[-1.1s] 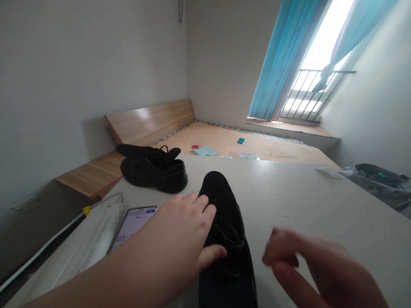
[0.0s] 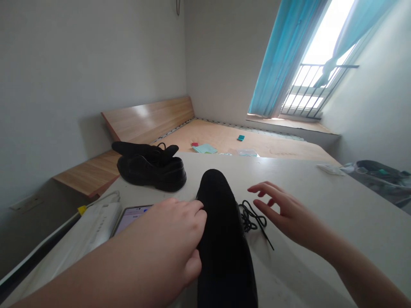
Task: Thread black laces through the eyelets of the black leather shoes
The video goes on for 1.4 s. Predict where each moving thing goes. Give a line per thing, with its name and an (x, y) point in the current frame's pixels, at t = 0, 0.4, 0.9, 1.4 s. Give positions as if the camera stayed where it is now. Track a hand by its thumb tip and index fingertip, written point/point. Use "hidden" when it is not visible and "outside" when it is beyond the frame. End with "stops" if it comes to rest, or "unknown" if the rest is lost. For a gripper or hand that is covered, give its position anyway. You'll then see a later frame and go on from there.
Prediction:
black leather shoe: (230, 261) (229, 266) (226, 253) (223, 267)
black insole: (223, 238) (223, 241) (324, 215) (245, 235)
left hand: (195, 244)/(202, 232) (198, 218)/(202, 214) (203, 215)/(204, 212) (221, 230)/(224, 222)
right hand: (254, 204)/(248, 198) (228, 204)/(225, 199) (276, 171)/(271, 171) (231, 213)/(242, 216)

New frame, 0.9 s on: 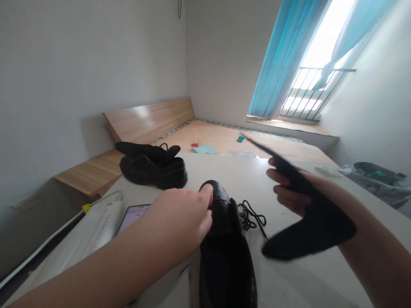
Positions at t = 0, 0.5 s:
black leather shoe: (226, 246) (223, 260)
black insole: (315, 210) (244, 230)
left hand: (205, 211)/(206, 209) (221, 226)/(224, 219)
right hand: (273, 171)/(268, 171) (231, 210)/(241, 213)

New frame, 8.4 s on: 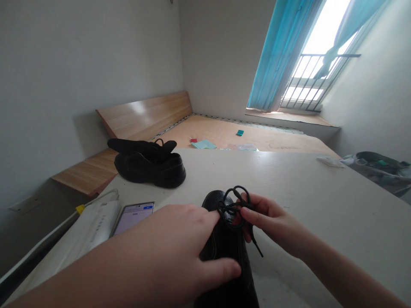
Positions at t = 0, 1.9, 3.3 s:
black leather shoe: (229, 248) (223, 250) (230, 266)
black shoelace: (236, 208) (230, 174) (222, 193)
right hand: (238, 212)/(233, 216) (266, 179)/(260, 176) (251, 234)/(262, 240)

